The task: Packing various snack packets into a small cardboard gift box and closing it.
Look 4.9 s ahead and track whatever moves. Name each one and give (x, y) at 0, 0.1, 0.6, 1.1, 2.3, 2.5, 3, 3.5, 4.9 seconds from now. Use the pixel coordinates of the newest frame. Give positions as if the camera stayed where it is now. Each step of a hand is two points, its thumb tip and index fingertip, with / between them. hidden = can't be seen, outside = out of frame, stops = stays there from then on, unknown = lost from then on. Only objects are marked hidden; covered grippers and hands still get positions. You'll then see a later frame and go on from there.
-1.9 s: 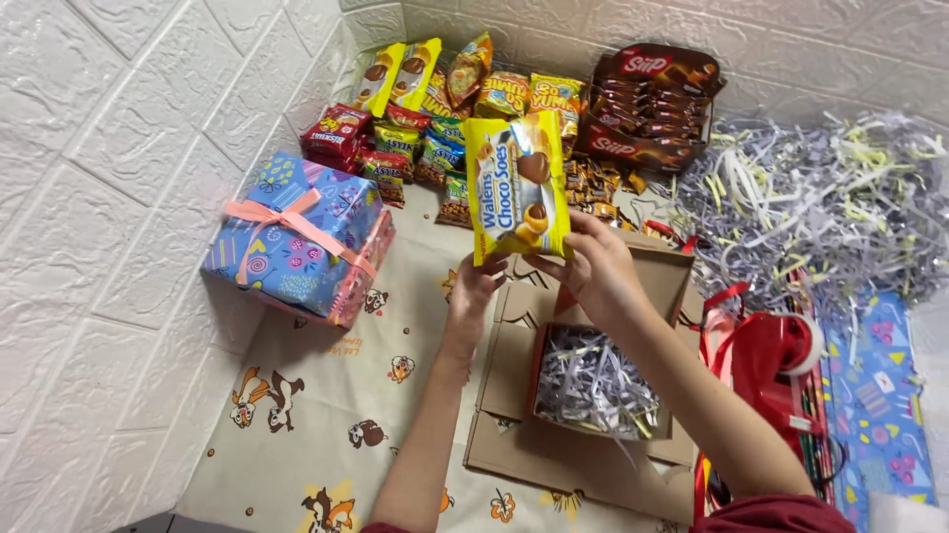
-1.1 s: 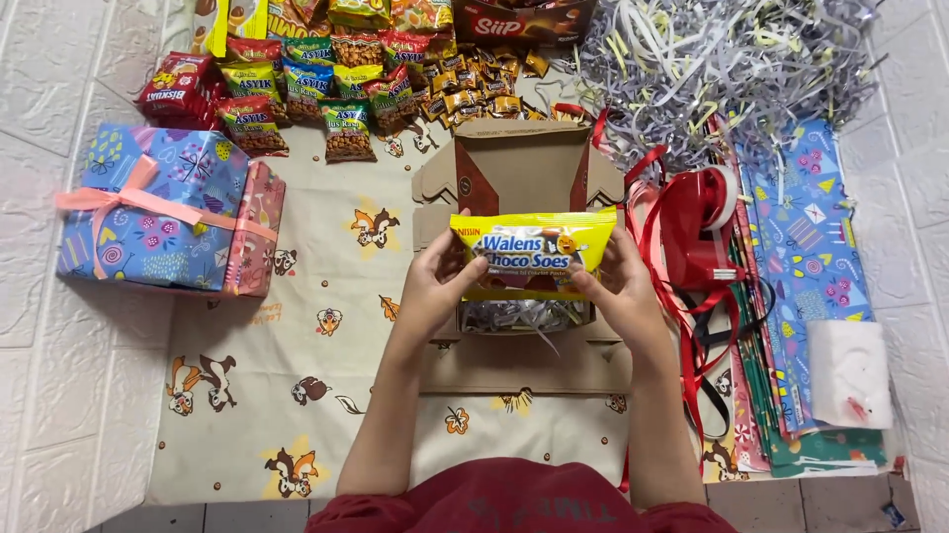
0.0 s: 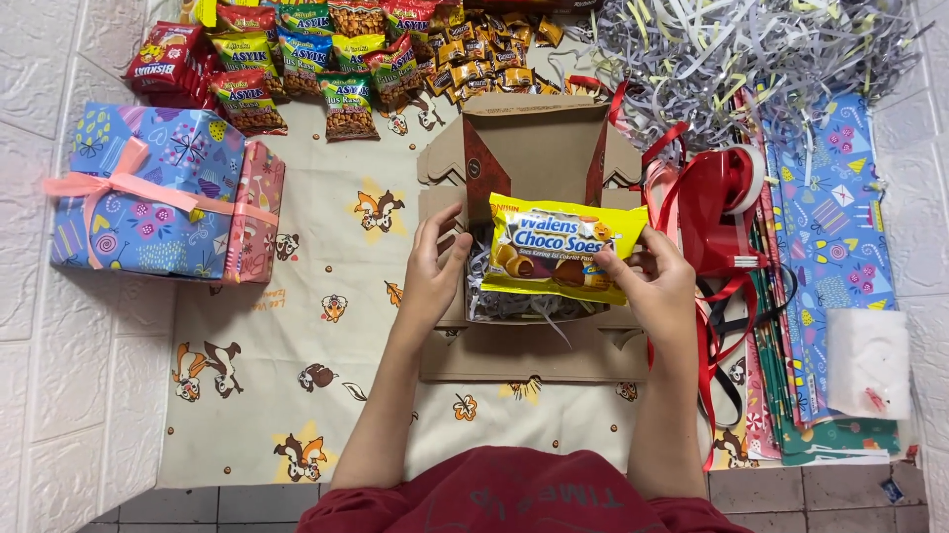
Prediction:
yellow Walens Choco Soes packet: (560, 249) (553, 247) (529, 257) (531, 248) (531, 261) stops
small cardboard gift box: (534, 293) (534, 293) (534, 293) (534, 293) (534, 256) stops
left hand: (468, 234)/(459, 206) (474, 242)/(460, 213) (498, 252)/(456, 210) (533, 289)/(536, 250) (460, 225)/(466, 201) (442, 194)/(464, 171) (452, 202)/(479, 214) (451, 202)/(469, 201) (454, 197)/(469, 203)
right hand: (600, 255)/(628, 224) (586, 257)/(623, 218) (563, 266)/(593, 226) (544, 280)/(536, 245) (624, 236)/(602, 202) (664, 206)/(623, 178) (617, 206)/(584, 188) (637, 216)/(598, 187) (619, 210)/(608, 196)

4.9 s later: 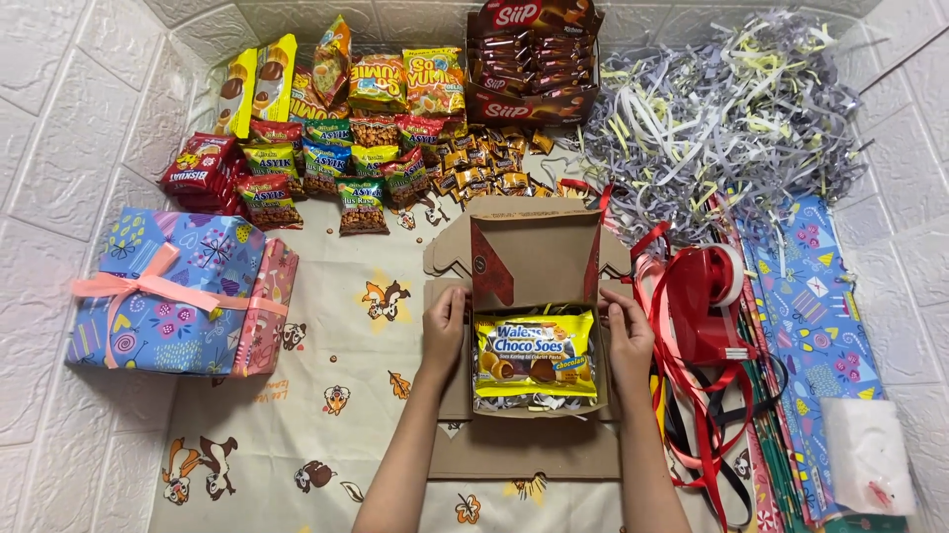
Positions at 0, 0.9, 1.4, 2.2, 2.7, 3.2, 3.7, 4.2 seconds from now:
brown Siip snack bars: hidden hidden (502, 80) (509, 54) (560, 282) (525, 372) (514, 386) (512, 392)
left hand: (460, 291)/(474, 294) (473, 119)/(485, 92) (482, 98)/(484, 59) (521, 66)/(490, 16) (529, 318)/(512, 257) (458, 330)/(462, 300) (474, 346)/(465, 301) (478, 344)/(464, 301)
right hand: (616, 305)/(605, 292) (523, 77)/(515, 68) (506, 91)/(504, 74) (526, 57)/(520, 26) (587, 308)/(578, 275) (546, 395)/(537, 372) (525, 400)/(520, 385) (533, 403)/(528, 396)

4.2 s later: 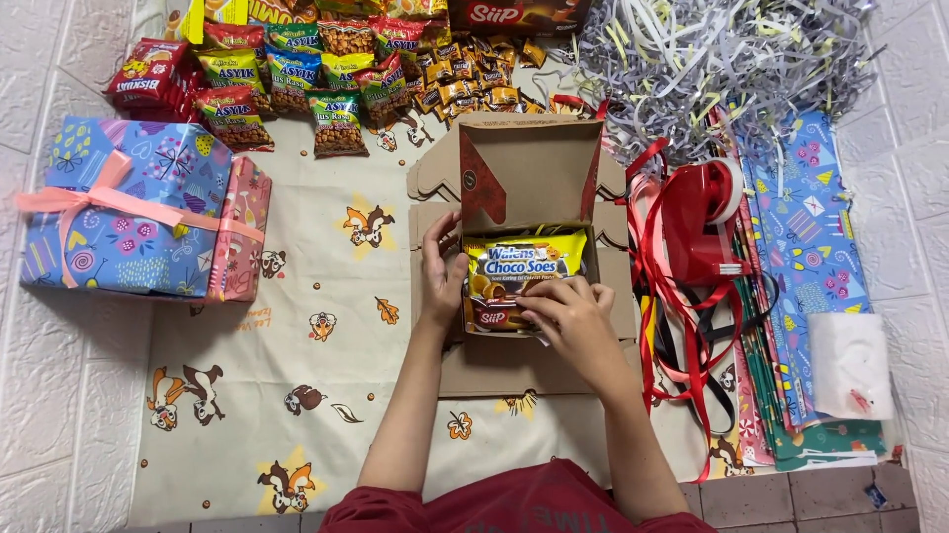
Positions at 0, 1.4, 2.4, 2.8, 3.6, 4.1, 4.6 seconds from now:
red Biskuat packet: (147, 70) (147, 70) (147, 70) (147, 70) (147, 70) (141, 65) outside
left hand: (466, 256)/(451, 214) (448, 240)/(457, 223) (451, 256)/(460, 222) (408, 254)/(415, 224) (310, 183)/(339, 182) (310, 175)/(334, 181) (301, 175)/(328, 178)
right hand: (524, 315)/(519, 309) (603, 240)/(583, 216) (628, 224)/(597, 213) (666, 237)/(637, 218) (178, 57)/(162, 49) (182, 98)/(121, 61) outside

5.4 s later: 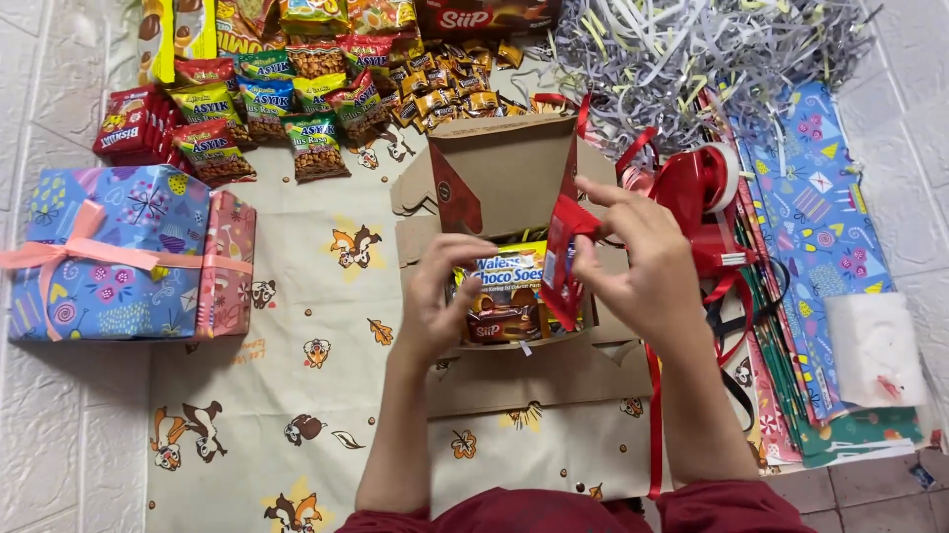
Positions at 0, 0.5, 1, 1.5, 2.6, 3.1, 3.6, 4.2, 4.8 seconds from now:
red Biskuat packet: (565, 262) (525, 233) (571, 265) (564, 293) (558, 310) (564, 305) stops
left hand: (481, 278)/(494, 253) (502, 263)/(496, 216) (512, 292)/(519, 273) (522, 324)/(527, 298) (420, 228)/(430, 215) (431, 233)/(447, 218) (444, 238)/(470, 221) (433, 240)/(454, 227) (437, 242)/(457, 227)
right hand: (580, 239)/(600, 248) (564, 220)/(574, 179) (578, 241)/(577, 229) (568, 264)/(559, 256) (565, 291)/(566, 275) (618, 217)/(609, 200) (604, 252)/(592, 234) (630, 249)/(612, 224) (616, 247)/(585, 217)

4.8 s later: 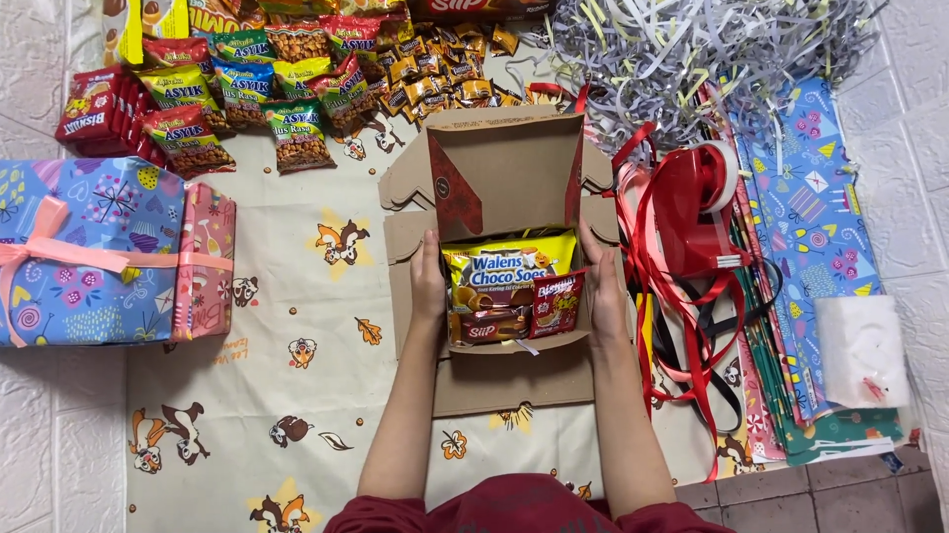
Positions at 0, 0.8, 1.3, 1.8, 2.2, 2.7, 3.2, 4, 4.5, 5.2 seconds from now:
small cardboard gift box: (515, 283) (521, 281) (520, 280) (521, 283) (522, 283) (522, 285) (525, 290) (558, 281) stops
left hand: (428, 239)/(448, 223) (392, 237)/(422, 233) (399, 233)/(429, 230) (432, 239)/(446, 221) (413, 235)/(419, 219) (414, 238)/(417, 223) (407, 196)/(416, 183) (452, 198)/(473, 195) (384, 212)/(405, 222) (370, 197)/(393, 203)
right hand: (613, 251)/(581, 217) (634, 252)/(606, 219) (615, 256)/(591, 227) (592, 256)/(585, 232) (598, 249)/(592, 226) (591, 252)/(585, 233) (598, 246)/(587, 226) (688, 243)/(679, 224) (403, 169)/(372, 143) (401, 107)/(390, 89)

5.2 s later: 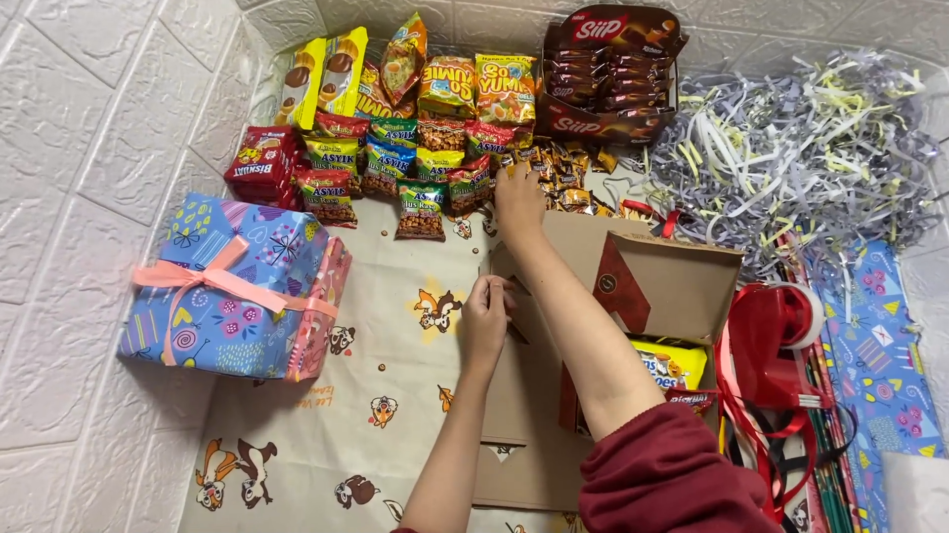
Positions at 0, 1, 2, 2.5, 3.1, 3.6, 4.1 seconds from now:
small cardboard gift box: (652, 378) (652, 378) (652, 378) (652, 378) (629, 384) (623, 403) (624, 410)
small gold-wrapped candy: (515, 170) (504, 284) (496, 287) (493, 292) (556, 391) (572, 404) (635, 385)
pair of gold-wrapped candies: hidden hidden hidden (699, 184) (761, 395) (715, 409) (707, 392)
left hand: (494, 283)/(511, 292) (473, 263)/(511, 253) (497, 274)/(498, 256) (496, 281)/(491, 260) (552, 371)/(568, 376) (561, 402)/(572, 383) (635, 393)/(633, 385)
right hand: (513, 202)/(508, 186) (513, 282)/(500, 275) (540, 187)/(534, 169) (700, 191)/(711, 169) (760, 401)/(767, 383) (709, 413)/(720, 394) (692, 401)/(728, 355)

